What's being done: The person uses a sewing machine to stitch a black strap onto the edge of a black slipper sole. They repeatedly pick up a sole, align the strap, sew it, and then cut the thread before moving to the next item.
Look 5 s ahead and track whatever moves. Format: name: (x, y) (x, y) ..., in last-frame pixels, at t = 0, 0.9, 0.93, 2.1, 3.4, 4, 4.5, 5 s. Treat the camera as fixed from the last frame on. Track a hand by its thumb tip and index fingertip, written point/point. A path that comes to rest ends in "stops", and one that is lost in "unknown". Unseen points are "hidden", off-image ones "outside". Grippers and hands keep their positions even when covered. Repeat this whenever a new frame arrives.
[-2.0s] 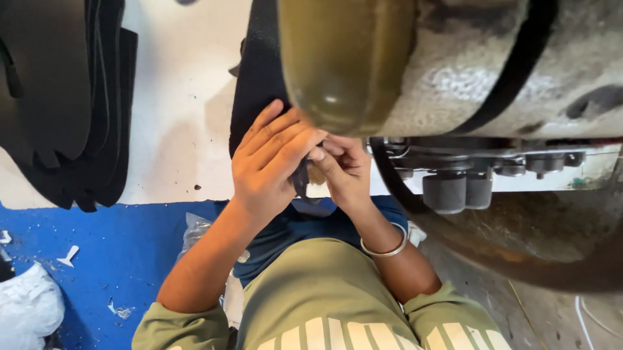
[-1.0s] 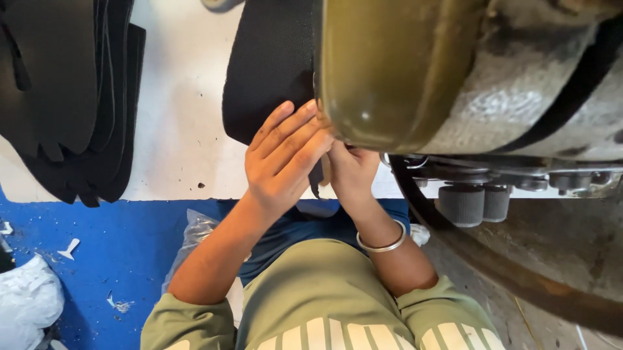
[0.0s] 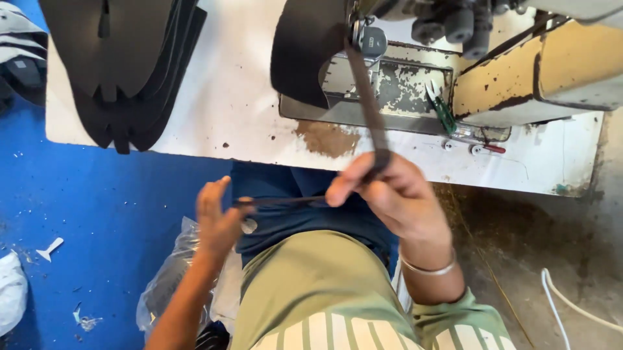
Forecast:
long black strap: (375, 165) (323, 255) (344, 253) (338, 217) (343, 206) (337, 225) (356, 206) (452, 173)
left hand: (246, 204)/(238, 198) (282, 303)/(278, 289) (276, 300)/(270, 286) (295, 246)/(292, 230) (250, 252)/(249, 236) (295, 246)/(286, 232) (310, 243)/(297, 233) (201, 219)/(201, 223)
right hand: (376, 183)/(353, 174) (327, 308)/(314, 268) (345, 300)/(334, 273) (340, 240)/(332, 238) (409, 211)/(406, 204) (363, 227)/(355, 224) (355, 210)/(349, 209) (515, 186)/(493, 194)

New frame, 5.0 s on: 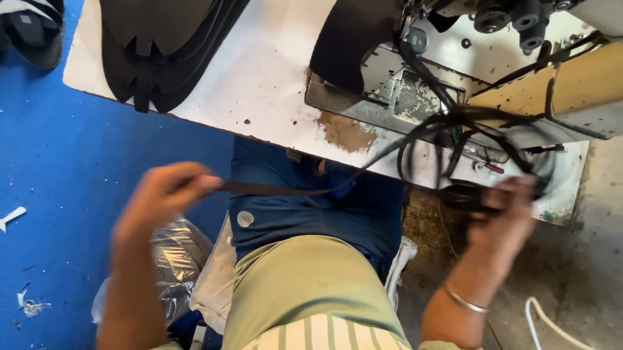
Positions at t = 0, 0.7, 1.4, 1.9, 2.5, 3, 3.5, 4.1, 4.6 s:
black slipper cutout: (154, 14) (154, 14) (154, 14) (154, 14) (154, 14) (154, 14) (154, 14) outside outside
long black strap: (462, 165) (451, 163) (406, 177) (509, 178) (320, 164) (340, 176) (355, 133) (355, 133) (374, 96)
left hand: (216, 185)/(213, 192) (271, 200)/(266, 200) (329, 212)/(321, 203) (223, 184)/(222, 184) (330, 204)/(333, 196) (319, 213)/(310, 204) (266, 139)/(267, 135) (216, 60)/outside (160, 21)/(156, 5)
right hand: (521, 179)/(499, 187) (474, 174)/(449, 180) (402, 185)/(383, 190) (532, 194)/(515, 207) (306, 173)/(302, 160) (315, 198)/(318, 190) (365, 190)/(357, 186) (353, 189)/(349, 184) (368, 108)/(363, 99)

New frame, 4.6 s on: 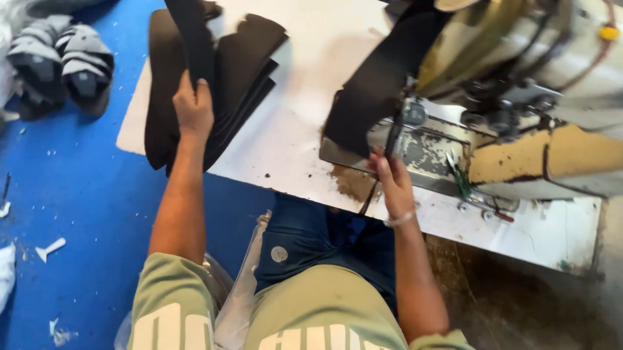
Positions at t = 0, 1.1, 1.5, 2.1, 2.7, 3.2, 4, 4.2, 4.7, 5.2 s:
black slipper cutout: (195, 44) (263, 198) (302, 165) (368, 115) (372, 103) (381, 111) (380, 135) (381, 127) stops
long black strap: (387, 156) (385, 165) (381, 175) (381, 188) (370, 190) (368, 211) (384, 180) (385, 175) (397, 165) (404, 159)
left hand: (203, 81)/(201, 67) (256, 212)/(250, 198) (310, 191)/(308, 179) (377, 151)/(373, 124) (379, 139)/(374, 112) (387, 151)/(400, 133) (391, 160)/(398, 149) (391, 158)/(398, 147) (395, 149)/(403, 141) (404, 149)/(408, 137)
right hand: (382, 164)/(378, 152) (388, 146)/(374, 149) (376, 184)/(366, 178) (369, 225)/(357, 212) (354, 223)/(340, 215) (360, 234)/(349, 234) (394, 202)/(402, 185) (397, 192)/(403, 175) (399, 175)/(399, 162) (365, 186)/(373, 167)

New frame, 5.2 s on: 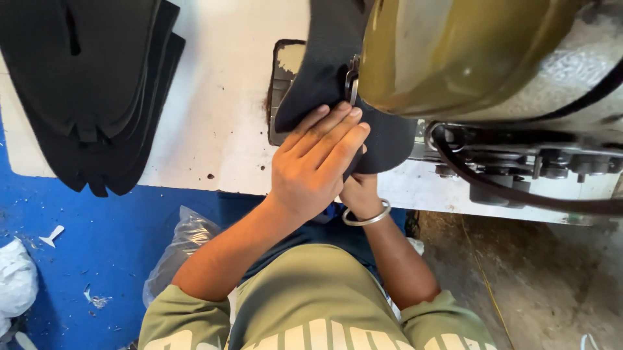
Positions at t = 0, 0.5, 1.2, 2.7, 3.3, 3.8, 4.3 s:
black slipper cutout: (336, 87) (332, 85) (323, 94) (311, 74) (307, 68) (267, 79) (267, 79)
black slipper cutout: (76, 53) (76, 53) (76, 53) (76, 53) (76, 53) (76, 53) (98, 39)
long black strap: (350, 167) (345, 153) (344, 188) (337, 175) (324, 175) (358, 142) (345, 148)
left hand: (357, 139)/(360, 122) (320, 127)/(323, 107) (354, 146)/(356, 129) (344, 141)/(354, 128) (342, 135)/(349, 124) (253, 205)/(251, 197) (55, 12)/(53, 30)
right hand: (332, 163)/(341, 135) (273, 142)/(280, 116) (377, 136)/(393, 114) (347, 146)/(361, 136) (355, 134)/(367, 135) (352, 147)/(341, 140) (339, 163)/(326, 158)

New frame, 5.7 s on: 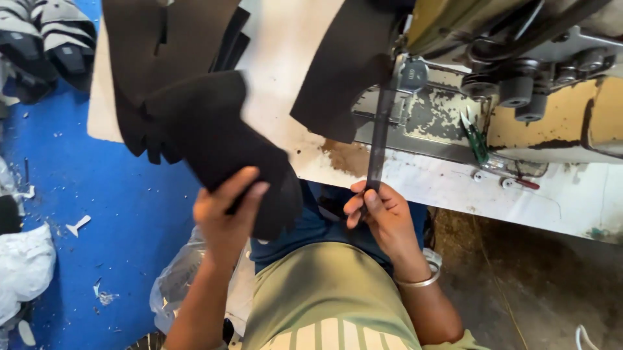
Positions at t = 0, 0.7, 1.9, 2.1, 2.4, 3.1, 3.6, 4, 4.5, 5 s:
black slipper cutout: (224, 146) (374, 100) (381, 77) (380, 87) (389, 86) (387, 70) (394, 67) (392, 75) (387, 61) (384, 66)
long black strap: (376, 165) (380, 185) (376, 163) (375, 167) (374, 164) (373, 159) (396, 147) (388, 147) (378, 146) (387, 156)
left hand: (264, 186)/(252, 169) (374, 126)/(364, 85) (390, 133)/(403, 117) (388, 131)/(399, 115) (390, 131)/(399, 115) (395, 121)/(400, 106) (400, 117)/(408, 101) (402, 118)/(409, 104) (384, 113)/(397, 101) (394, 121)/(401, 105)
right hand: (372, 194)/(356, 190) (375, 221)/(356, 217) (439, 165)/(422, 157) (413, 159)/(406, 145) (405, 168)/(416, 145) (411, 141)/(414, 123) (402, 135)/(409, 116) (359, 152)/(369, 131) (332, 104)/(363, 97) (430, 122)/(444, 104)

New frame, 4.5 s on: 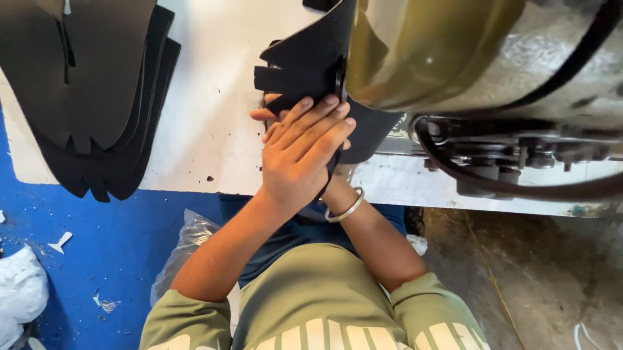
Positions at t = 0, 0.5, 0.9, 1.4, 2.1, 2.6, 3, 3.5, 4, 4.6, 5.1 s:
black slipper cutout: (321, 78) (320, 83) (314, 68) (300, 77) (306, 64) (313, 53) (277, 81) stops
black slipper cutout: (72, 66) (72, 66) (72, 66) (72, 66) (72, 66) (72, 66) (72, 66) (72, 66) (72, 66) (77, 34) (14, 90)
long black strap: (330, 173) (342, 183) (340, 179) (338, 174) (333, 170) (334, 171) (320, 173) (332, 190) (340, 172) (346, 140) (347, 150)
left hand: (333, 132)/(346, 116) (348, 137)/(351, 121) (348, 133)/(354, 116) (340, 132)/(349, 122) (346, 132)/(353, 120) (346, 128)/(353, 116) (317, 225)/(320, 218) (290, 221)/(295, 211) (320, 213)/(323, 206) (151, 62)/(69, 37) (19, 94)/outside
right hand: (281, 110)/(314, 101) (397, 118)/(411, 96) (360, 138)/(377, 117) (348, 151)/(345, 133) (349, 130)/(370, 132) (362, 127)/(374, 131) (333, 158)/(319, 147) (322, 220)/(314, 213) (357, 181)/(350, 159) (340, 163)/(326, 157) (343, 173)/(329, 167)

